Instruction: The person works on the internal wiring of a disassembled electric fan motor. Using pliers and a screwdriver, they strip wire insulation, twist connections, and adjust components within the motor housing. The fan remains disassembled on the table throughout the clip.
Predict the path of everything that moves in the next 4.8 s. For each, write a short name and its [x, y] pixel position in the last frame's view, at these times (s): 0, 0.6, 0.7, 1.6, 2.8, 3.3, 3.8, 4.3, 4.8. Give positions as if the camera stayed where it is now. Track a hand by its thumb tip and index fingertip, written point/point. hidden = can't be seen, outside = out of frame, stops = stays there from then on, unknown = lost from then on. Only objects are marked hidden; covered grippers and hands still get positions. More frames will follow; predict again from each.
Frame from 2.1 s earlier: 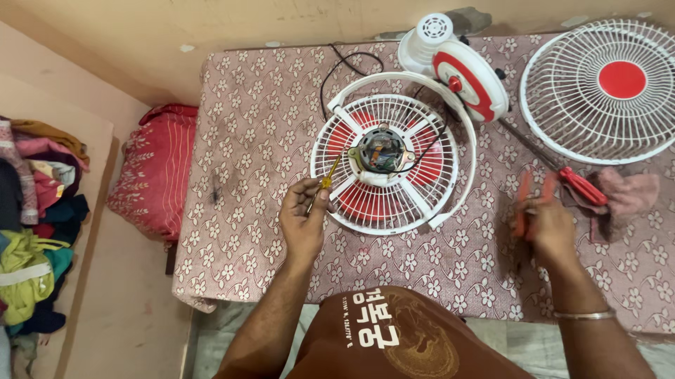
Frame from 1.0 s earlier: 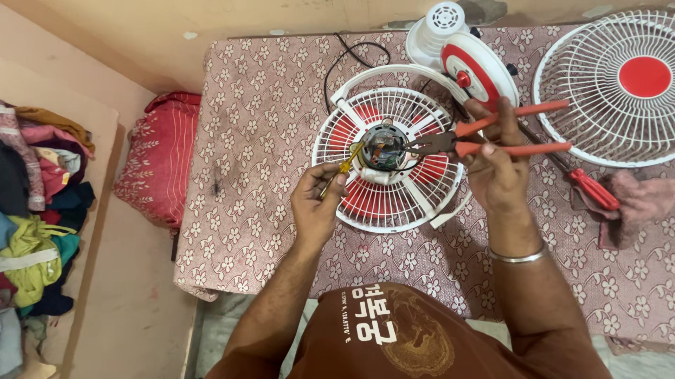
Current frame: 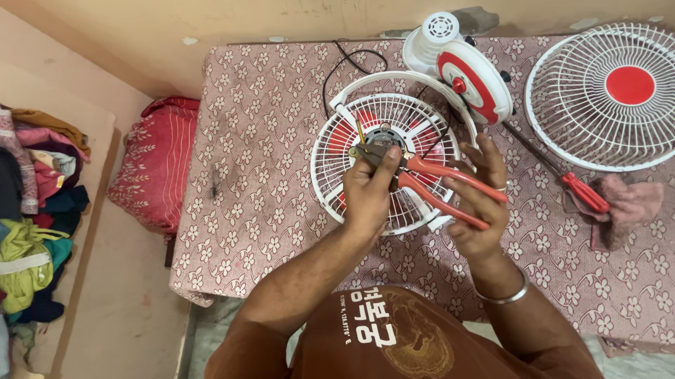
red-handled pliers: [415, 175] [442, 164] [468, 154] [437, 164] [439, 171] [440, 173] [434, 177] [435, 176] [434, 167]
small yellow screwdriver: [363, 142] [376, 145] [347, 142] [355, 175] [358, 175] [366, 177] [374, 183] stops
left hand: [393, 153]/[400, 168] [418, 178]/[408, 161] [389, 175]/[380, 155] [352, 183]/[354, 168] [360, 182]/[366, 164] [366, 185]/[372, 171] [375, 194]/[378, 178] stops
right hand: [457, 232]/[446, 182] [443, 175]/[449, 173] [466, 163]/[473, 157] [440, 181]/[444, 165] [435, 184]/[449, 185] [440, 183]/[452, 193] [431, 184]/[438, 185] [434, 187]/[441, 184] [433, 181]/[446, 176]

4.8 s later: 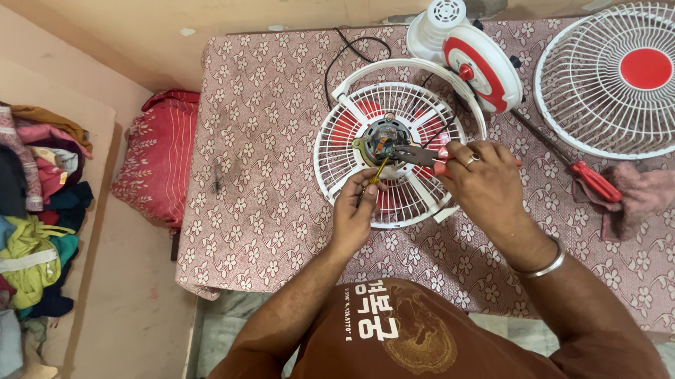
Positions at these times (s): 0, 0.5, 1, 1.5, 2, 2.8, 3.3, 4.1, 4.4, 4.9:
red-handled pliers: [439, 160] [441, 166] [440, 172] [447, 170] [451, 163] [450, 156] [466, 160] [447, 125] [425, 122] [410, 137]
small yellow screwdriver: [376, 178] [375, 181] [376, 181] [377, 185] [382, 189] [385, 188] [382, 189] [398, 189] stops
left hand: [374, 190]/[376, 173] [369, 187]/[378, 173] [365, 186]/[374, 181] [371, 194]/[379, 179] [377, 198]/[383, 184] [378, 198]/[385, 185] [374, 199]/[380, 185] [384, 210]/[395, 198] stops
right hand: [437, 174]/[450, 169] [436, 179]/[448, 173] [435, 184]/[446, 180] [441, 182]/[452, 178] [452, 181]/[462, 168] [451, 167]/[469, 149] [468, 171]/[488, 160] [469, 130]/[475, 116] [460, 117]/[462, 112] [451, 126]/[443, 112]

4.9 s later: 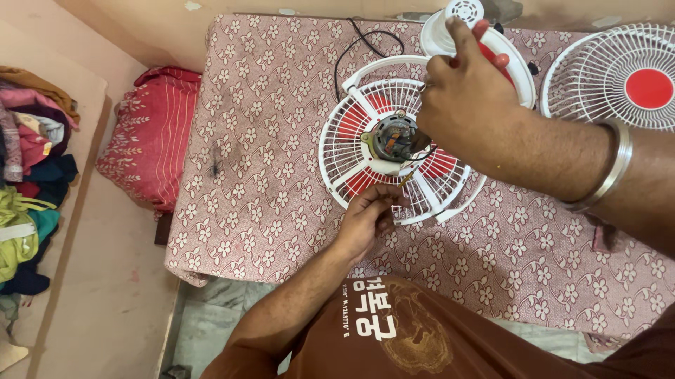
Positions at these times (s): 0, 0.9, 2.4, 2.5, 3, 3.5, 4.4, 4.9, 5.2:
red-handled pliers: [426, 131] [474, 146] [448, 106] [445, 106] [438, 112] [447, 110] [449, 109] [462, 109] [484, 130]
small yellow screwdriver: [403, 183] [410, 165] stops
left hand: [387, 202]/[400, 193] [404, 180]/[419, 167] [404, 182]/[417, 172] [405, 183]/[418, 173] [406, 183]/[419, 173] [406, 183]/[419, 172] [407, 183]/[418, 172] [405, 182]/[418, 170] [405, 180]/[416, 167]
right hand: [470, 122]/[463, 108] [474, 159]/[481, 145] [495, 103]/[465, 88] [510, 104]/[464, 88] [492, 108]/[461, 100] [490, 109]/[466, 99] [501, 110]/[467, 103] [502, 110]/[496, 97] [499, 142]/[508, 125]

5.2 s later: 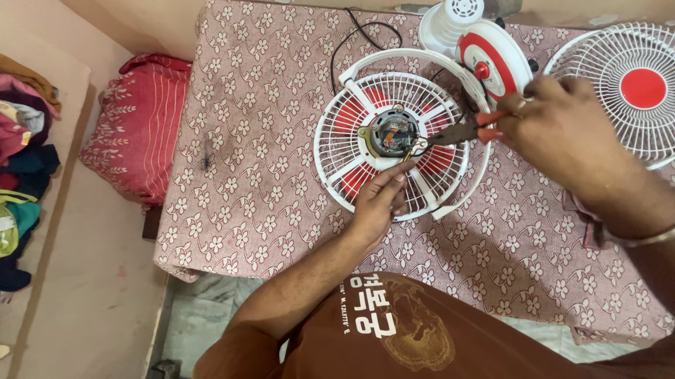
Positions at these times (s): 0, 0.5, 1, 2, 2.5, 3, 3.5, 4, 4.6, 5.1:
red-handled pliers: [482, 127] [471, 174] [472, 168] [477, 168] [473, 178] stops
right hand: [497, 140]/[506, 123] [474, 184]/[485, 196] [476, 189]/[480, 173] [484, 164]/[498, 174] [477, 183]/[487, 166] [470, 190]/[485, 180] [468, 191]/[490, 186] [480, 186]/[487, 164] [468, 192]/[486, 180] [480, 183]/[489, 175]

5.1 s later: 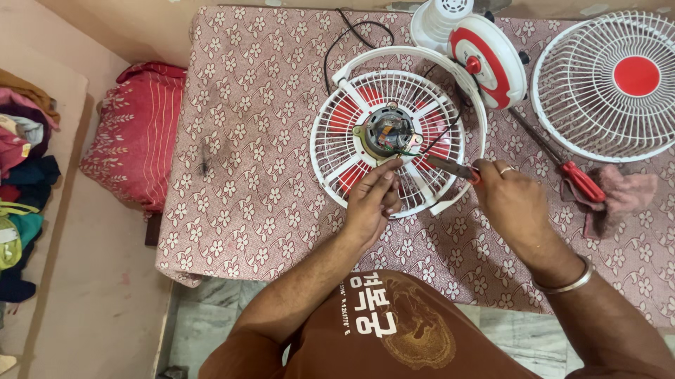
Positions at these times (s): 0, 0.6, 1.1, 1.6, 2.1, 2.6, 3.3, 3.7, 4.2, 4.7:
red-handled pliers: [471, 175] [470, 177] [472, 179] [474, 179] [474, 177] [474, 177] [470, 177] [464, 194] [451, 206] [455, 203]
small yellow screwdriver: [397, 157] [397, 156] [397, 157] [398, 158] [397, 158] [395, 178] [397, 176] [394, 180] stops
left hand: [390, 175]/[400, 162] [390, 175]/[401, 162] [391, 176]/[400, 163] [391, 176]/[401, 163] [390, 176]/[399, 163] [398, 190]/[398, 175] [401, 185]/[403, 172] [404, 185]/[402, 171] [395, 184]/[397, 171] [397, 185]/[400, 171]
right hand: [475, 176]/[483, 168] [470, 186]/[481, 173] [469, 182]/[491, 184] [473, 186]/[485, 172] [474, 189]/[482, 176] [477, 188]/[476, 189] [471, 188]/[469, 188] [468, 198]/[455, 199] [459, 208]/[440, 212] [460, 207]/[444, 213]

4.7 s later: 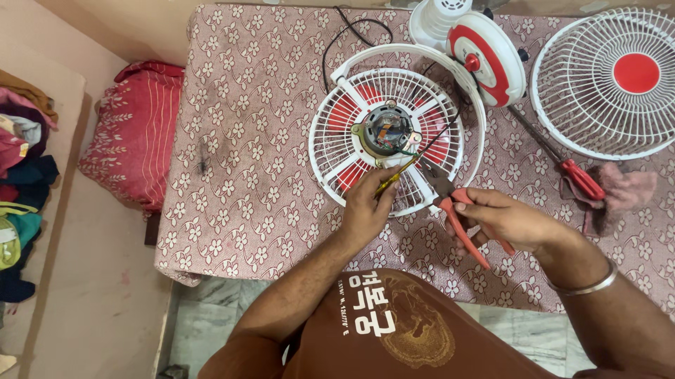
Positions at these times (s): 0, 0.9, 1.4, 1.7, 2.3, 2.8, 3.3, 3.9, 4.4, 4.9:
red-handled pliers: [455, 202] [467, 185] [475, 183] [475, 189] [456, 209] [455, 205] [456, 203] [467, 196] stops
right hand: [460, 206]/[444, 212] [463, 208]/[476, 183] [471, 189]/[487, 185] [467, 200]/[483, 197] [461, 217]/[446, 212] [462, 210]/[445, 209] [463, 212]/[452, 210] [476, 224]/[479, 190] [462, 213]/[492, 203] [470, 198]/[479, 192]

